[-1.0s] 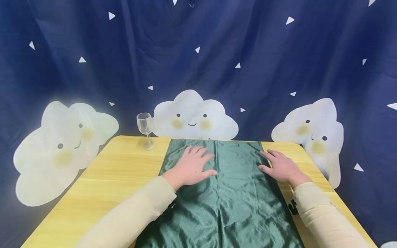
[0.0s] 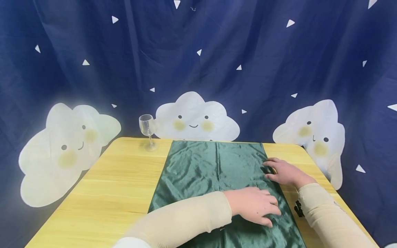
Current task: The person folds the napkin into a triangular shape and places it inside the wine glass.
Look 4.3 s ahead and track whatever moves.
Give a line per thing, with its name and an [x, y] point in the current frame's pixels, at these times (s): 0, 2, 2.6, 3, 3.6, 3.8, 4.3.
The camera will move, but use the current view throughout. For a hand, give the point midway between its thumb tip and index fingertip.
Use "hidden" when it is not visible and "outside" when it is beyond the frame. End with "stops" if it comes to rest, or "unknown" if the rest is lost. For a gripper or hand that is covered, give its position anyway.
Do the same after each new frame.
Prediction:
left hand: [276, 222] [301, 240] [289, 238] [272, 223] [249, 197] [243, 191] [231, 180]

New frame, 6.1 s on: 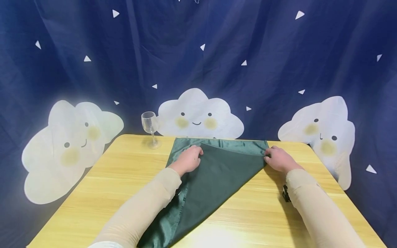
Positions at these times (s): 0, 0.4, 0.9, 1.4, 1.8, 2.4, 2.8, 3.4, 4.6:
dark green satin napkin: [207, 180] [204, 178] [200, 175] [198, 174] [197, 172] [197, 170] [196, 169] stops
left hand: [201, 157] [193, 154] [186, 150] [182, 148] [180, 146] [177, 145] [174, 144] [175, 147] [175, 155]
right hand: [264, 157] [259, 151] [253, 148] [248, 147] [245, 145] [242, 145] [240, 145] [240, 146] [224, 144]

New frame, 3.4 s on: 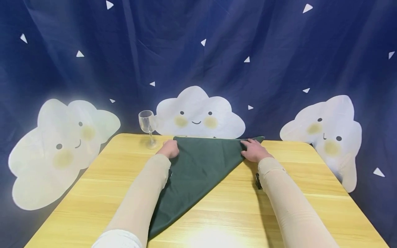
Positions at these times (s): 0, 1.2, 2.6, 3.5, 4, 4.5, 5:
dark green satin napkin: [195, 170] [193, 172] [206, 179] [214, 186] [214, 191] stops
left hand: [174, 147] [174, 156] [187, 155] [198, 163] [198, 162] [190, 160] [190, 163]
right hand: [242, 146] [225, 144] [236, 153] [240, 162] [241, 168] [240, 166] [239, 165]

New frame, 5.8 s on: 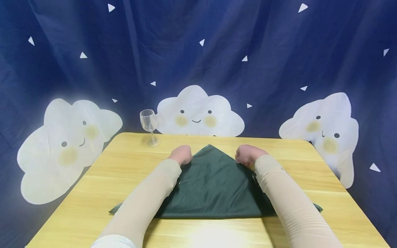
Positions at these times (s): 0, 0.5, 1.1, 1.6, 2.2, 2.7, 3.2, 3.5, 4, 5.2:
dark green satin napkin: [213, 187] [212, 194] [213, 194] [213, 194] [213, 194] [213, 194] [213, 194] [212, 194] stops
left hand: [187, 159] [188, 165] [198, 157] [202, 152] [203, 149] [205, 150] [206, 150] [207, 149] [205, 150] [203, 157]
right hand: [238, 163] [238, 166] [221, 156] [219, 151] [217, 151] [213, 149] [213, 151] [211, 151] [211, 151] [213, 154]

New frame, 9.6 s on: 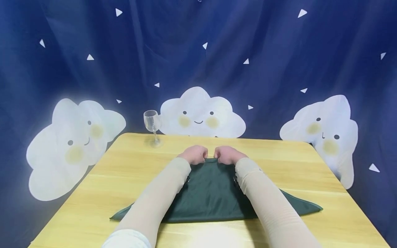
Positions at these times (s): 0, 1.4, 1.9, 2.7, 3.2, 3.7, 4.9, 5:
right hand: [218, 160] [220, 166] [217, 165] [221, 164] [222, 167] [220, 167] [224, 166] [225, 166]

